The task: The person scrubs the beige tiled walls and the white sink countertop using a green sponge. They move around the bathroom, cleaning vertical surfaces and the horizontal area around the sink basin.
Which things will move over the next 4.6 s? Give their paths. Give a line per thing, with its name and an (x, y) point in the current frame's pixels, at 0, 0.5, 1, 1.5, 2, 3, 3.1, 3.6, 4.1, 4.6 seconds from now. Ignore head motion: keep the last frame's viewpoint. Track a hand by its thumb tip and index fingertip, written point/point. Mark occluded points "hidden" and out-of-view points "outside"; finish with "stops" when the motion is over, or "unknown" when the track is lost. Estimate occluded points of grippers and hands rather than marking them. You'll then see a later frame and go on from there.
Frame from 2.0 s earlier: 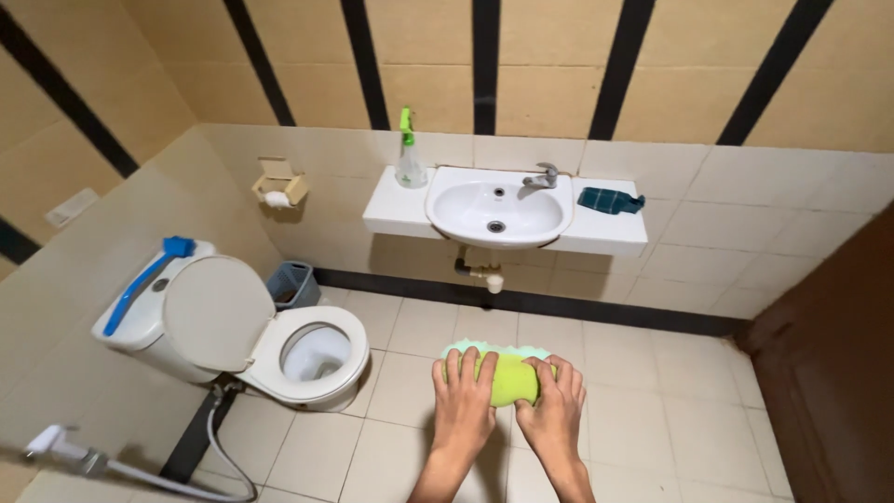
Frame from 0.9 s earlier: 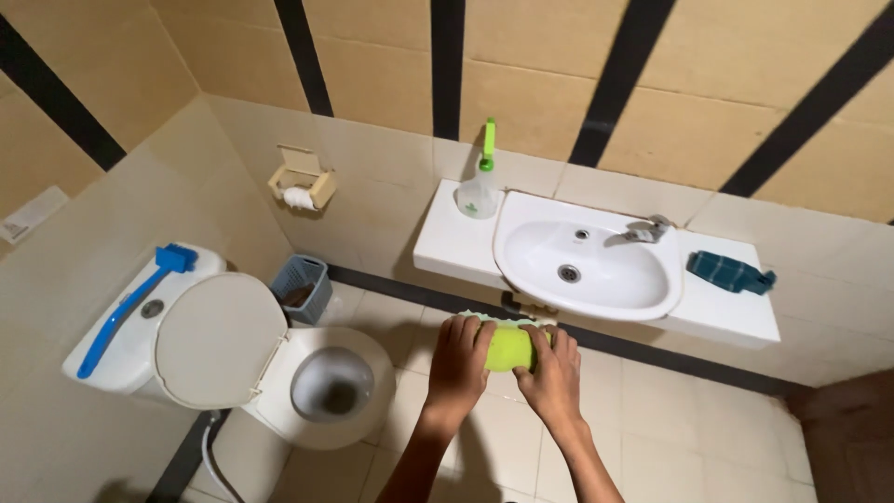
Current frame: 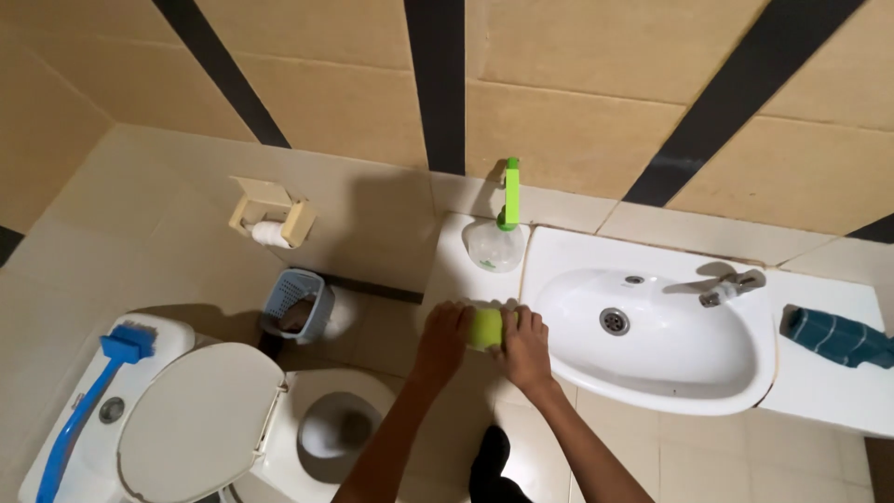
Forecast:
green sponge: (483, 327) (481, 301) (473, 314) (473, 316) (481, 291) (469, 320) (469, 320) (473, 297) (470, 303) (471, 331)
left hand: (463, 333)/(469, 310) (460, 304)/(473, 286) (452, 325)/(471, 296) (454, 319)/(475, 302) (463, 295)/(482, 281) (453, 322)/(475, 306) (456, 321)/(475, 306) (465, 296)/(478, 286) (460, 308)/(474, 289) (458, 332)/(466, 322)
right hand: (494, 351)/(504, 310) (493, 326)/(499, 294) (487, 337)/(503, 298) (484, 338)/(504, 302) (485, 310)/(503, 292) (476, 339)/(497, 306) (472, 337)/(498, 304) (475, 311)/(498, 296) (472, 318)/(495, 296) (482, 346)/(492, 315)

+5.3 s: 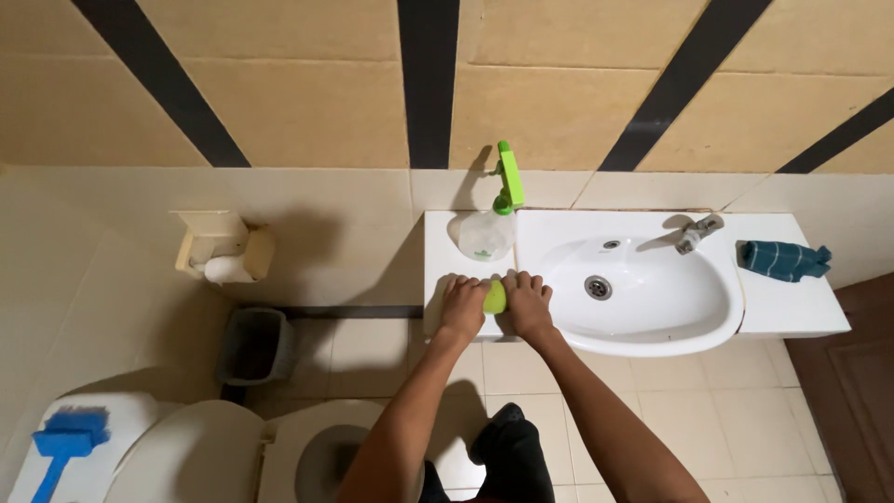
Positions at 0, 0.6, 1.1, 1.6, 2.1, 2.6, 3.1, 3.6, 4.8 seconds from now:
clear spray bottle with green trigger: (492, 225) (492, 225) (499, 216) (518, 208) (581, 218) (682, 277) (796, 278) (827, 270) (810, 287)
left hand: (474, 304)/(488, 287) (469, 307)/(474, 263) (498, 256)/(474, 203) (512, 226)/(504, 194) (579, 221)/(575, 194) (682, 289)/(682, 263) (783, 291)/(784, 266) (819, 282)/(819, 262) (584, 306)/(577, 275)
right hand: (505, 310)/(508, 274) (497, 311)/(510, 263) (493, 236)/(507, 199) (511, 211)/(514, 201) (579, 216)/(581, 196) (682, 279)/(689, 266) (803, 279)/(812, 272) (839, 268)/(836, 263) (608, 312)/(615, 290)

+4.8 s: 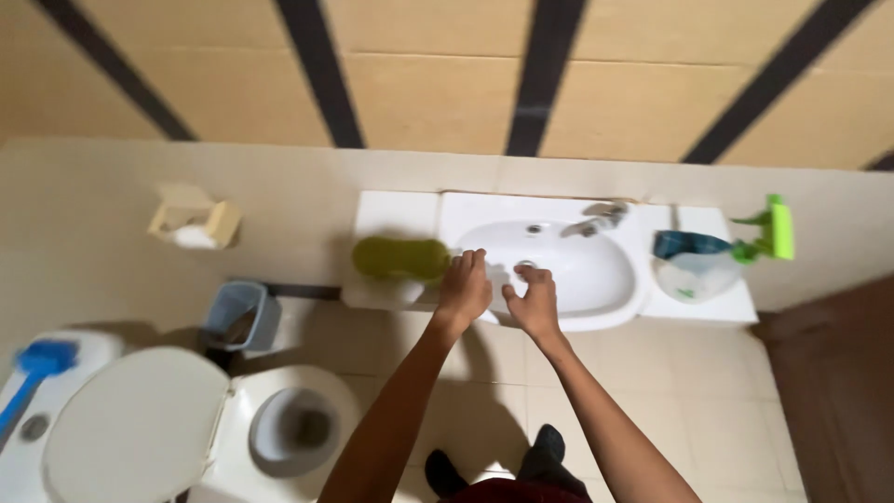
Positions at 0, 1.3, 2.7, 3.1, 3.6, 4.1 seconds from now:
green sponge: (401, 260) (401, 221) (387, 251) (392, 263) (397, 251) (422, 222)
left hand: (487, 281)/(482, 252) (380, 228)/(379, 218) (372, 261)/(384, 244) (374, 259)/(381, 260) (380, 247)/(386, 248) (404, 228)/(410, 222)
right hand: (507, 287)/(518, 268) (420, 236)/(406, 203) (393, 268)/(406, 244) (411, 274)/(409, 266) (415, 261)/(410, 247) (437, 235)/(432, 213)

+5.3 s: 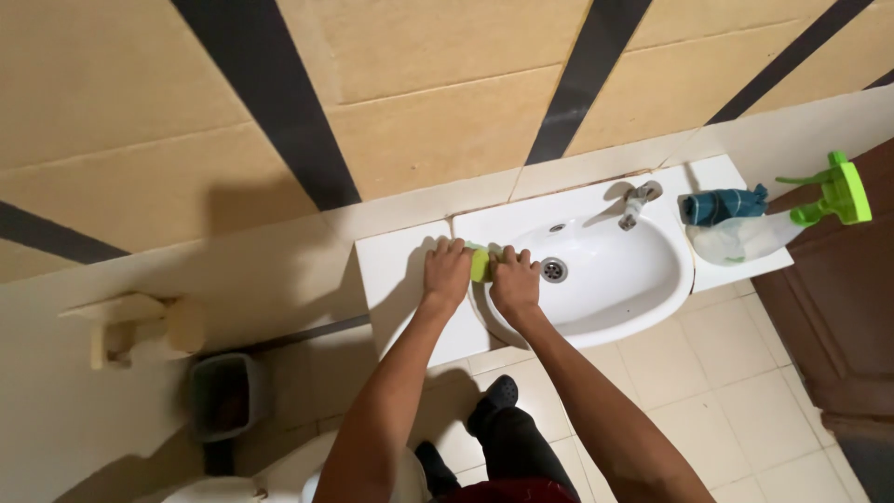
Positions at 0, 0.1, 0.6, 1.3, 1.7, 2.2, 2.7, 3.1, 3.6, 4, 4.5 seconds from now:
green sponge: (479, 264) (477, 275) (473, 313) (495, 331) (527, 334) (604, 327) (617, 322) (614, 324) (576, 337) (473, 338) (431, 335)
left hand: (464, 262)/(468, 255) (460, 273)/(464, 268) (455, 311)/(459, 306) (468, 330)/(474, 325) (502, 339)/(504, 330) (570, 333)/(572, 326) (589, 325)/(591, 320) (587, 334)/(591, 326) (555, 348)/(557, 337) (448, 358)/(446, 340) (417, 377)/(395, 326)
right hand: (500, 276)/(493, 257) (493, 290)/(492, 274) (492, 331)/(489, 306) (516, 348)/(508, 321) (546, 352)/(539, 321) (616, 342)/(607, 313) (629, 327)/(617, 308) (627, 328)/(617, 310) (591, 341)/(577, 318) (485, 356)/(474, 316) (449, 354)/(441, 305)

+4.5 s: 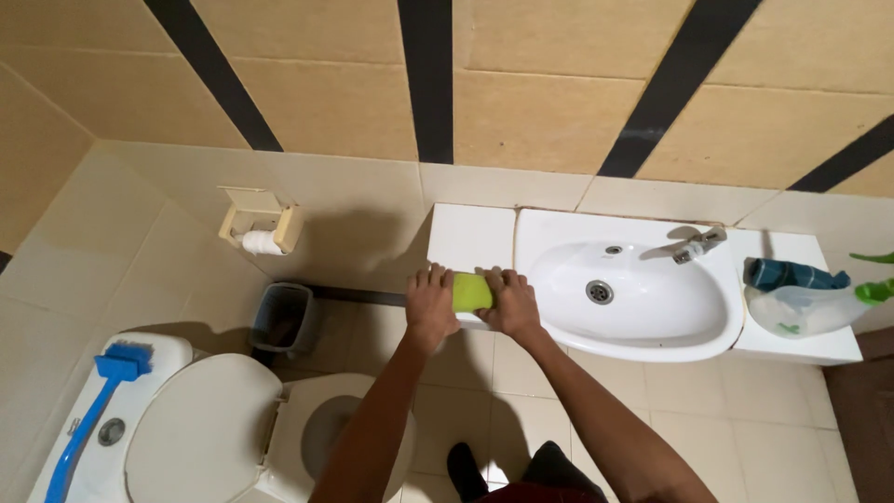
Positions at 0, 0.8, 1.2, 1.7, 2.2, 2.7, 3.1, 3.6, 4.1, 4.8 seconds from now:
clear spray bottle with green trigger: (819, 307) (819, 307) (819, 307) (831, 290) (837, 278) (819, 274) (806, 265) (720, 252) (573, 241) (478, 219)
teal checked cloth: (793, 275) (793, 275) (793, 275) (793, 275) (809, 275) (812, 281) (812, 242) (740, 220) (610, 226) (501, 212)
left hand: (447, 320)/(444, 271) (673, 300)/(684, 268) (825, 334)/(832, 282) (851, 307)/(832, 276) (855, 294)/(853, 272) (832, 291)/(830, 268) (824, 280)/(811, 255) (737, 265)/(715, 235) (584, 253)/(567, 224) (483, 227)/(472, 202)
right hand: (480, 314)/(487, 270) (672, 308)/(675, 290) (832, 337)/(831, 335) (838, 306)/(843, 295) (784, 292)/(785, 263) (781, 290)/(795, 265) (801, 260)/(819, 232) (732, 244)/(750, 213) (614, 248)/(631, 219) (510, 233)/(515, 200)

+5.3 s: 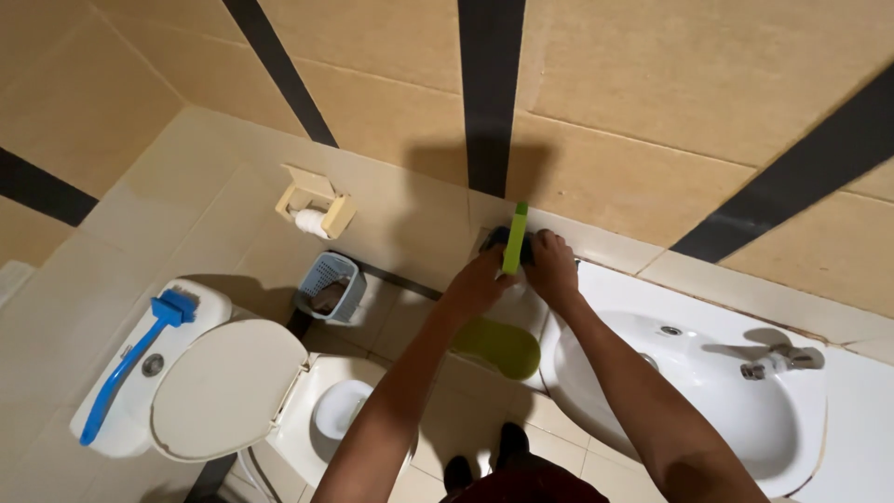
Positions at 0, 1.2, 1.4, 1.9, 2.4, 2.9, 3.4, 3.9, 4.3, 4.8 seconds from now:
green sponge: (493, 345) (482, 343) (483, 340) (521, 369) (607, 416) (708, 463) (827, 500) outside outside outside
clear spray bottle with green trigger: (508, 268) (493, 278) stops
left hand: (517, 278)/(512, 254) (461, 323)/(450, 277) (465, 352)/(461, 299) (497, 374)/(507, 332) (572, 405)/(578, 370) (659, 457)/(659, 416) (768, 489)/(784, 448) (801, 475)/(833, 461) (825, 482)/(857, 472) (871, 471)/outside
right hand: (526, 259)/(532, 243) (516, 324)/(526, 310) (486, 364)/(507, 323) (528, 398)/(544, 356) (613, 442)/(624, 405) (714, 488)/(718, 454) outside/(842, 482) outside outside outside

